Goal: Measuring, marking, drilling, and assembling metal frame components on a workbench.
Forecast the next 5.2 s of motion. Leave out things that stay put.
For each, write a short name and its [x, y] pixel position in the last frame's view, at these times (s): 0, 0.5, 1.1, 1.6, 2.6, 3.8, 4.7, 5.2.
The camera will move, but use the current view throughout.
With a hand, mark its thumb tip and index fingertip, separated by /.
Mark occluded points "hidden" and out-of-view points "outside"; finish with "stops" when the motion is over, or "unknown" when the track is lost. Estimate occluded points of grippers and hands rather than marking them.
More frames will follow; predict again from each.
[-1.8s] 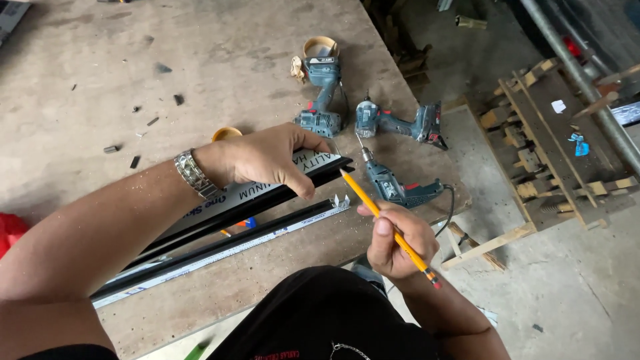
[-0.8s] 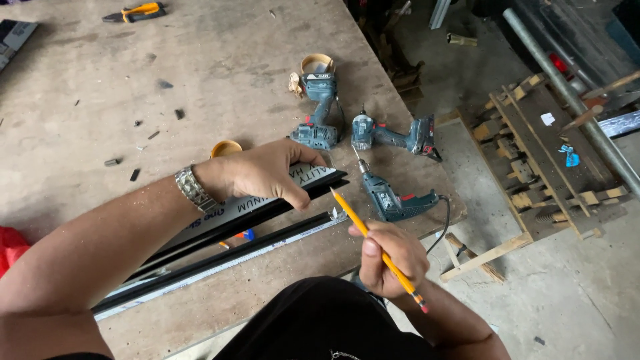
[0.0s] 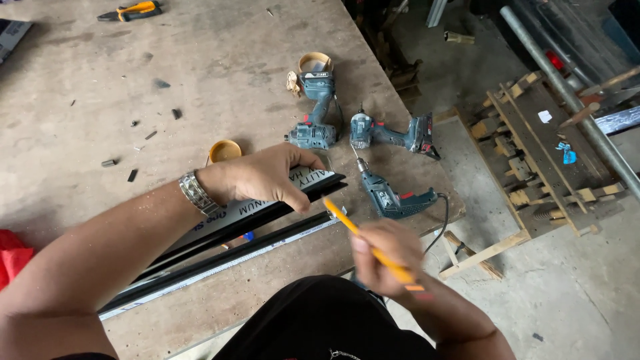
black aluminum profile with white printed film: [228, 219] [164, 297] [178, 313] stops
long yellow pencil with eraser: [375, 250] [351, 203] [371, 223] [320, 185] [334, 205] stops
corded teal drill: [386, 197] [386, 197] [386, 197] [386, 197] [396, 225] [333, 286] [315, 291] [308, 296]
small aluminum angle bracket: hidden hidden [333, 238] [331, 263] [321, 275] stops
left hand: [306, 208]/[329, 178] [320, 249]/[339, 224] [351, 241]/[325, 218] [338, 269]/[323, 254] [328, 280]/[307, 265] stops
right hand: [368, 240]/[366, 239] [331, 217]/[340, 221] [344, 214]/[349, 215] [325, 193]/[328, 195] [413, 246]/[399, 214] [365, 293]/[348, 260] [346, 299]/[333, 260] [338, 304]/[328, 265]

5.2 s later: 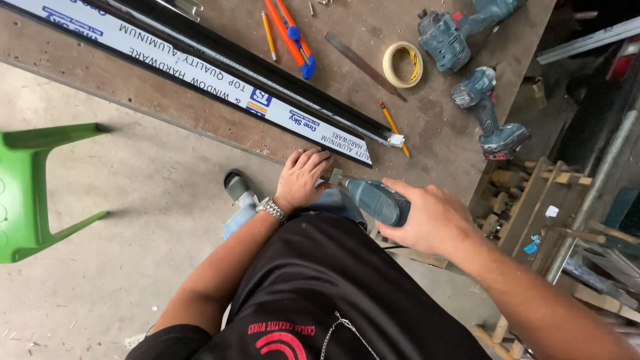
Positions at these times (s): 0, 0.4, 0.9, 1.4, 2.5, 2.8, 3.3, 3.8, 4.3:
corded teal drill: [378, 201] [376, 194] [374, 188] [389, 205] [378, 209] [378, 210] [375, 211] [371, 214] [365, 219]
right hand: [379, 225]/[386, 183] [383, 216]/[383, 176] [386, 212]/[383, 181] [403, 237]/[406, 200] [387, 243]/[396, 204] [386, 245]/[394, 206] [382, 244]/[390, 207] [377, 247]/[388, 207] [371, 251]/[381, 209]

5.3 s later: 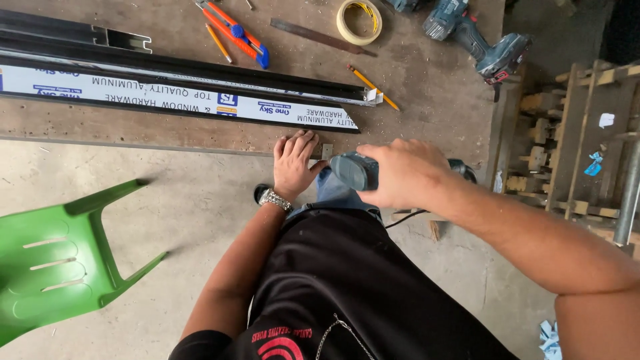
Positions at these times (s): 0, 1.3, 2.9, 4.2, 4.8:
corded teal drill: [354, 171] [347, 174] [357, 166] [523, 88] [482, 71]
small aluminum angle bracket: [326, 151] [324, 150] [326, 150] [417, 72] [410, 35]
left hand: [329, 163]/[317, 135] [324, 164]/[315, 136] [328, 162]/[317, 135] [252, 146]/[256, 127] outside
right hand: [362, 191]/[360, 153] [355, 193]/[355, 167] [369, 184]/[357, 156] [529, 108]/[519, 85] [488, 87]/[484, 77]

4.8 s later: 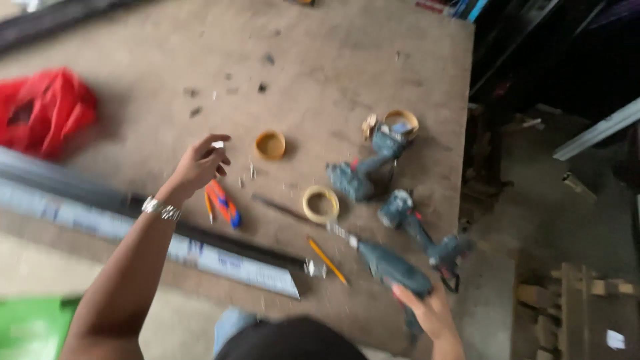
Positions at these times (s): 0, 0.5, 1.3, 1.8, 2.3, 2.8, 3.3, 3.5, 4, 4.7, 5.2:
corded teal drill: [394, 268] hidden hidden [374, 300] [420, 325] [417, 346] [436, 334] [409, 306] [364, 269] [370, 277] [370, 277]
orange-handled pliers: outside outside [294, 12] [288, 100] [292, 256] [309, 287] [257, 234] [248, 218] [264, 194] [276, 160] [276, 160]
small aluminum angle bracket: [334, 228] hidden hidden [336, 236] [336, 237] [336, 264] [269, 201] [278, 201] [294, 238] stops
small aluminum angle bracket: [217, 145] [217, 145] [217, 145] [217, 145] [217, 145] [217, 145] [217, 145] [217, 145] [217, 145] [217, 145] [211, 159]
thin silver rivet: hidden hidden hidden hidden hidden hidden hidden hidden hidden [222, 162] [195, 150]
left hand: [221, 153]/[231, 141] [290, 42]/[298, 29] [306, 31]/[282, 11] [289, 115]/[292, 117] [279, 291]/[294, 275] [290, 322]/[298, 313] [261, 264]/[265, 254] [234, 241]/[239, 227] [245, 205]/[259, 190] [190, 141]/[215, 141] [192, 150]/[199, 141]

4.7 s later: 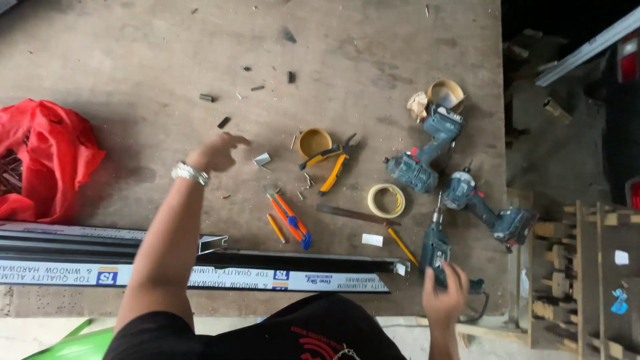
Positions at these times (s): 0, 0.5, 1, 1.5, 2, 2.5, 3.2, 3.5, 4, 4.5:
small aluminum angle bracket: [372, 240] [372, 240] [370, 230] [399, 245] [442, 268] [469, 285] [418, 254] [383, 238] [384, 249] [379, 244]
small aluminum angle bracket: [262, 159] [260, 173] [245, 173] stops
thin silver rivet: [264, 168] [239, 165] [303, 201] [386, 247] [434, 268] [454, 273] [401, 276] [384, 277] [370, 281] hidden
left hand: [224, 152]/[250, 146] [241, 169]/[244, 156] [227, 193]/[227, 190] [394, 259]/[395, 253] [448, 279]/[447, 280] [472, 293]/[470, 298] [412, 281]/[415, 277] [383, 278]/[384, 272] [381, 293]/[377, 281] [369, 241]/[371, 238]
right hand: [430, 269]/[441, 261] [377, 247]/[380, 229] [376, 240]/[378, 233] [409, 248]/[408, 242] [442, 278]/[445, 263] [471, 298]/[472, 286] [425, 257]/[422, 256] [391, 244]/[390, 233] [385, 302]/[385, 299] [403, 293]/[405, 288]

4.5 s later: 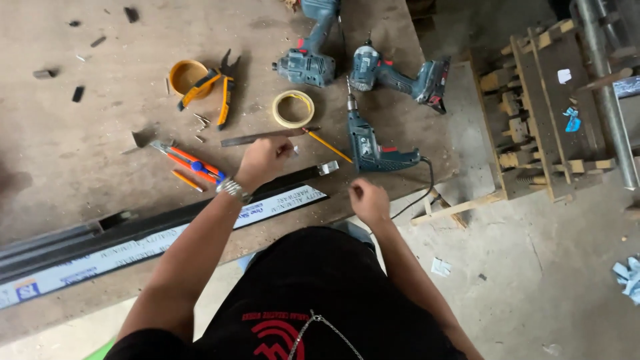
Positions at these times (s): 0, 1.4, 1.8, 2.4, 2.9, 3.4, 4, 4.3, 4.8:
black aluminum profile with white printed film: [160, 243] [155, 239] [154, 253] [156, 255] [159, 259] [151, 252] [145, 255] [146, 256] [148, 252]
small aluminum angle bracket: [294, 150] [382, 182] [395, 178] [385, 188] [382, 193] [388, 183] [388, 182] [384, 182] [376, 181]
left hand: [288, 153]/[291, 149] [319, 190]/[344, 178] [340, 194]/[374, 183] [343, 198]/[363, 191] [345, 201]/[361, 194] [350, 196]/[357, 193] [353, 190]/[360, 191] [350, 189]/[360, 189] [350, 191]/[355, 189]
right hand: [349, 191]/[349, 187] [370, 194]/[372, 170] [379, 190]/[386, 166] [371, 206]/[371, 174] [368, 208]/[369, 180] [376, 209]/[373, 171] [373, 199]/[370, 173] [371, 198]/[370, 173] [389, 168]/[370, 162]

